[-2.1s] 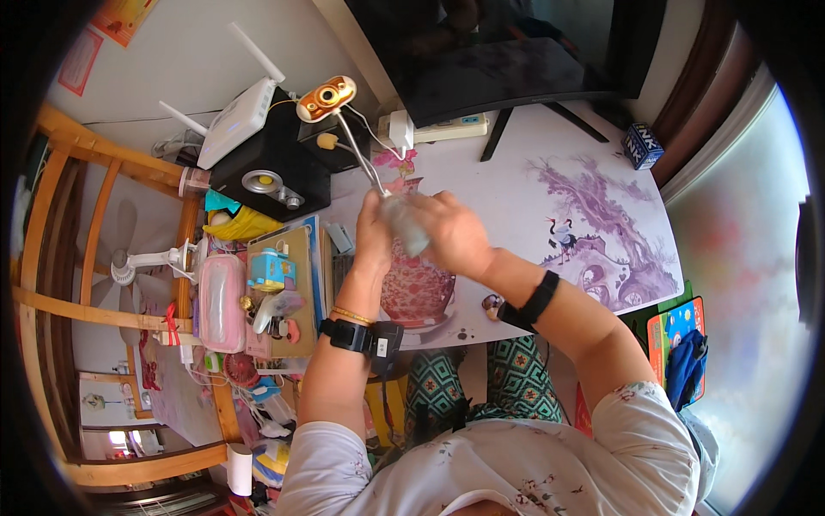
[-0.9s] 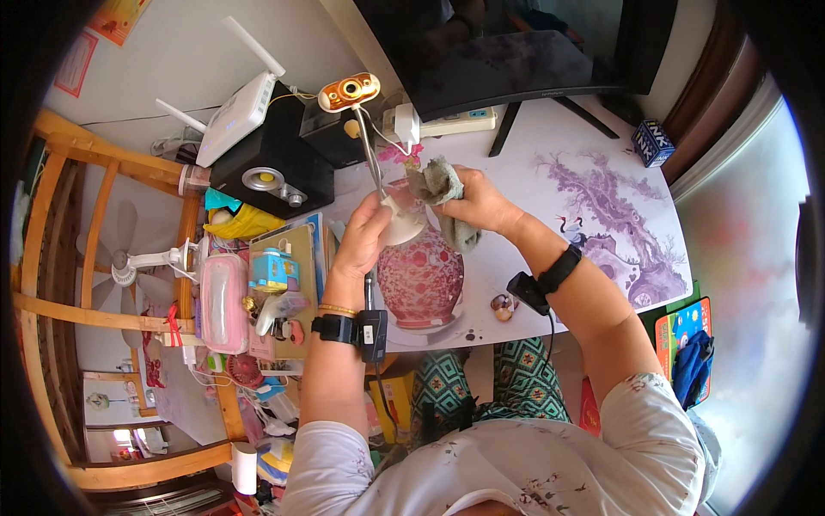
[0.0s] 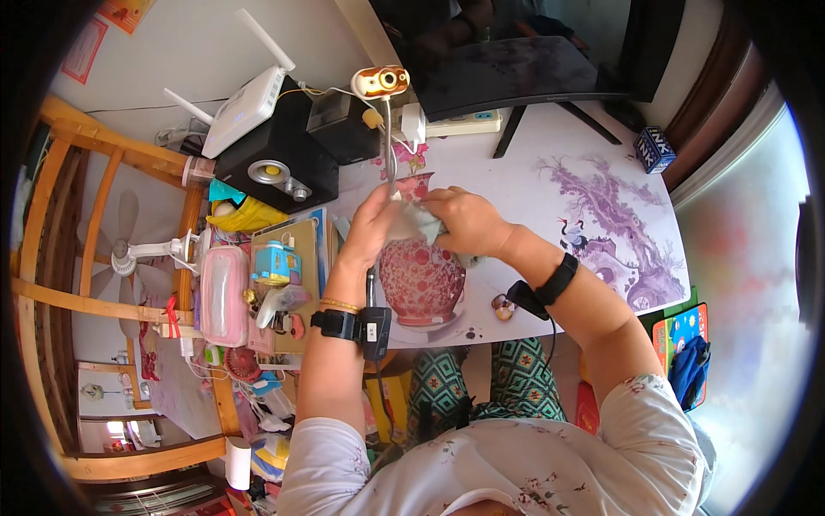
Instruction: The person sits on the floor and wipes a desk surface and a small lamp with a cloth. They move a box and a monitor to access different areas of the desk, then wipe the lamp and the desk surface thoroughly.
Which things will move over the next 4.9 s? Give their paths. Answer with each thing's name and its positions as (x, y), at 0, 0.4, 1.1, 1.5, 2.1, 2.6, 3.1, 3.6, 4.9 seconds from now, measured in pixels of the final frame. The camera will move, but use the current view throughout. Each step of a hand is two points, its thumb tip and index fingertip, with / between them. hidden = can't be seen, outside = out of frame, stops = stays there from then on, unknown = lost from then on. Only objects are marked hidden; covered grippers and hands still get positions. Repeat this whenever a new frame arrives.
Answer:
orange and white gooseneck webcam (lamp-like): (389, 150) (382, 141) (372, 144) (351, 148) (343, 155) (342, 168) (331, 172) (316, 173) (333, 174)
grey-green cloth: (425, 224) (410, 230) (433, 219) (444, 251) (532, 205) (469, 184) (456, 175) (359, 193) (451, 183)
left hand: (400, 202)/(411, 186) (403, 184)/(406, 169) (397, 192)/(402, 175) (383, 191)/(388, 174) (365, 199)/(374, 183) (364, 212)/(370, 194) (348, 217)/(353, 198) (333, 222)/(339, 204) (349, 217)/(354, 200)
right hand: (440, 236)/(425, 209) (424, 241)/(407, 222) (449, 224)/(432, 199) (460, 251)/(445, 231) (522, 211)/(523, 174) (463, 185)/(462, 153) (449, 184)/(440, 157) (372, 187)/(352, 183) (475, 199)/(455, 185)

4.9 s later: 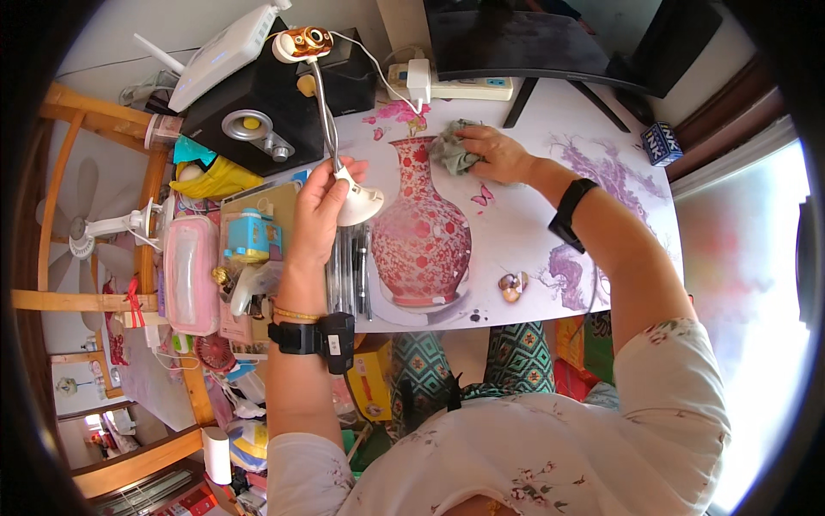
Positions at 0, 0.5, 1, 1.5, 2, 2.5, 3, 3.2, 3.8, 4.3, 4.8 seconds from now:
orange and white gooseneck webcam (lamp-like): (327, 126) (360, 138) (373, 142) (379, 145) (387, 124) (419, 91) (456, 79) (463, 75) (411, 84) (396, 99) (398, 102)
grey-green cloth: (454, 148) (450, 333) (478, 379) (535, 415) (522, 411) (518, 389) (527, 350) (531, 345) (600, 216) (576, 238) (595, 242)
left hand: (344, 179)/(349, 158) (373, 189)/(381, 170) (386, 194)/(394, 173) (392, 193)/(402, 177) (402, 175)/(401, 161) (450, 134)/(445, 123) (491, 106)/(480, 103) (499, 103)/(487, 100) (457, 113)/(446, 111) (445, 131)/(436, 125) (447, 135)/(439, 130)
right hand: (479, 167)/(458, 151) (473, 341)/(454, 334) (514, 381)/(485, 359) (579, 396)/(550, 369) (552, 395)/(530, 364) (526, 371)/(504, 361) (529, 339)/(511, 329) (533, 334)/(516, 325) (622, 112)/(606, 114) (610, 243)/(605, 214) (633, 214)/(634, 202)

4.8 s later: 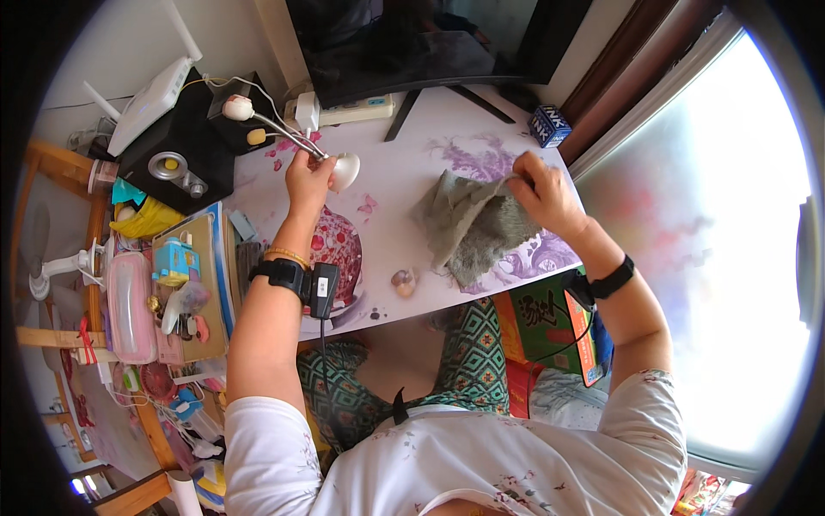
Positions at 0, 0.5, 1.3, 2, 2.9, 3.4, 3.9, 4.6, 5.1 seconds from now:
orange and white gooseneck webcam (lamp-like): (289, 134) (285, 135) (275, 137) (271, 145) (273, 145) (270, 145) (276, 145) stops
grey-green cloth: (477, 224) (462, 190) (489, 154) (504, 164) (427, 238) (388, 241) (436, 148) (419, 216) (419, 166)
left hand: (333, 157)/(326, 154) (330, 158)/(321, 158) (319, 165)/(312, 162) (313, 169)/(308, 162) (316, 170)/(310, 167) (312, 172)/(306, 168) (318, 171)/(314, 164) (315, 177)/(310, 170) (315, 182)/(310, 173)
right hand: (510, 190)/(511, 179) (486, 40)/(465, 45) (518, 56)/(502, 63) (638, 62)/(623, 57) (481, 190)/(483, 180) (375, 228)/(386, 188) (425, 126)/(434, 101) (396, 204)/(380, 187) (396, 132)/(387, 118)

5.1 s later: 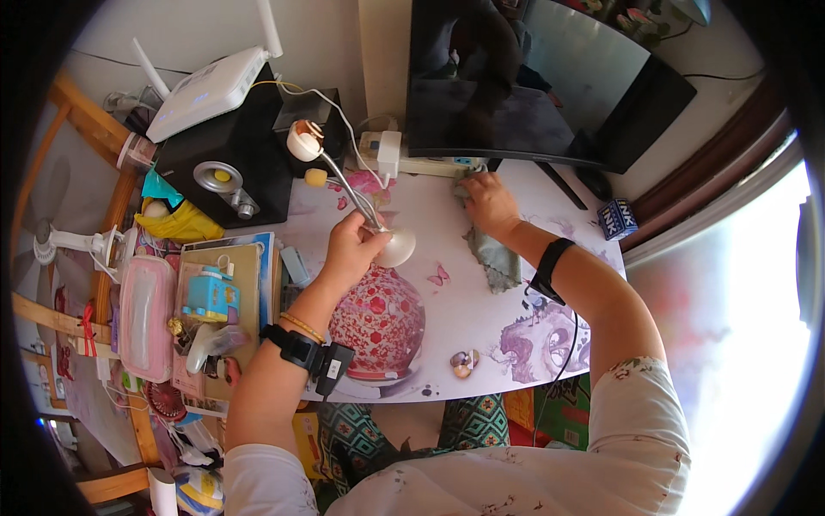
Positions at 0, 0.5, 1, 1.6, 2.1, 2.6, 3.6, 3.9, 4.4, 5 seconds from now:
orange and white gooseneck webcam (lamp-like): (348, 190) (348, 188) (340, 190) (346, 191) (339, 191) (342, 197) (347, 206) (356, 201) (353, 209) (373, 203)
grey-green cloth: (490, 236) (481, 232) (436, 279) (535, 286) (382, 368) (570, 353) (484, 373) (602, 304) (546, 205) (488, 208)
left hand: (385, 235)/(382, 223) (380, 238)/(377, 226) (369, 242)/(363, 232) (371, 241)/(368, 231) (367, 243)/(362, 232) (370, 248)/(365, 239) (372, 252)/(367, 243) (379, 249)/(375, 239) (376, 260)/(376, 247) (389, 258)/(387, 246)
right hand: (473, 195)/(467, 177) (447, 206)/(443, 177) (403, 289)/(382, 276) (538, 286)/(553, 245) (384, 378)/(347, 351) (584, 358)/(591, 329) (471, 388)/(476, 366) (596, 317)/(612, 293) (539, 229)/(544, 194) (479, 232)/(470, 212)

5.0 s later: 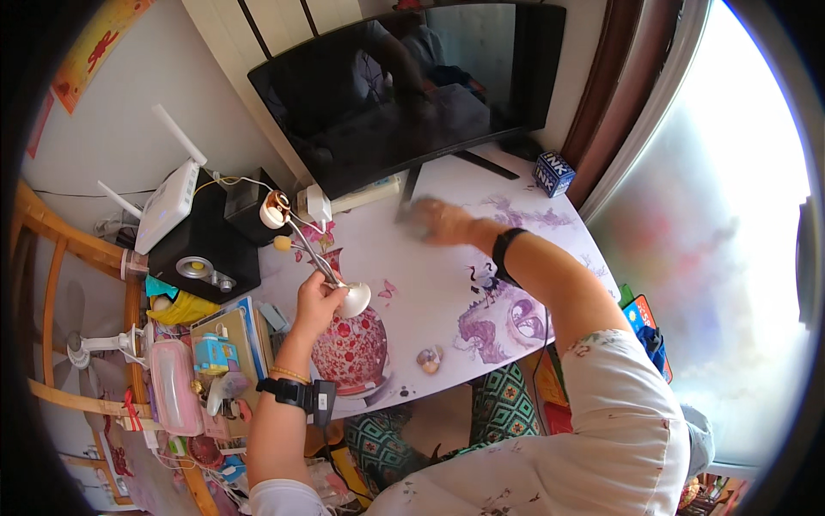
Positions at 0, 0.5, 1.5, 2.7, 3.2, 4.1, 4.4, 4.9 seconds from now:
orange and white gooseneck webcam (lamp-like): (312, 253) (312, 257) (325, 241) (325, 252) (328, 254) (317, 254) (320, 256) (344, 219)
grey-green cloth: (419, 218) (454, 178) (442, 178) (540, 266) (512, 259) (398, 306) (439, 182) (523, 252)
left hand: (341, 292)/(336, 283) (343, 293)/(338, 283) (352, 280)/(347, 271) (356, 288)/(351, 280) (358, 290)/(353, 280) (346, 289)/(343, 279) (349, 293)/(345, 282) (379, 246)/(372, 244)
right hand: (419, 242)/(404, 228) (457, 197)/(449, 174) (448, 204)/(430, 187) (551, 228)/(558, 216) (505, 288)/(499, 251) (416, 314)/(401, 314) (450, 203)/(428, 191) (536, 274)/(514, 253)

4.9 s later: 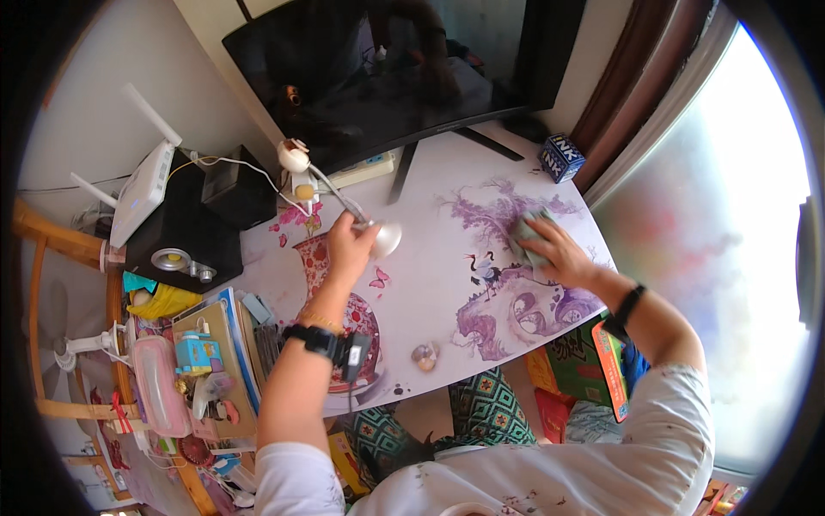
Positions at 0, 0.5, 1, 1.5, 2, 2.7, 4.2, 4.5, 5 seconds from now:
orange and white gooseneck webcam (lamp-like): (339, 196) (367, 158) (378, 157) (353, 156) (365, 159) (349, 169) (224, 230) (220, 238) (220, 238)
grey-green cloth: (531, 240) (548, 269) (549, 271) (549, 269) (548, 269) (549, 268) (427, 230) (442, 222) (453, 226)
left hand: (377, 226)/(369, 223) (414, 163)/(408, 165) (414, 157)/(410, 157) (381, 174)/(375, 172) (393, 184)/(384, 180) (384, 189)/(374, 184) (252, 251)/(248, 249) (283, 247)/(272, 241) (302, 216)/(296, 206)
right hand: (544, 264)/(522, 240) (560, 300)/(540, 274) (561, 299)/(541, 274) (559, 300)/(539, 273) (560, 298)/(540, 272) (562, 294)/(542, 270) (443, 250)/(416, 235) (459, 250)/(433, 236) (457, 255)/(441, 228)

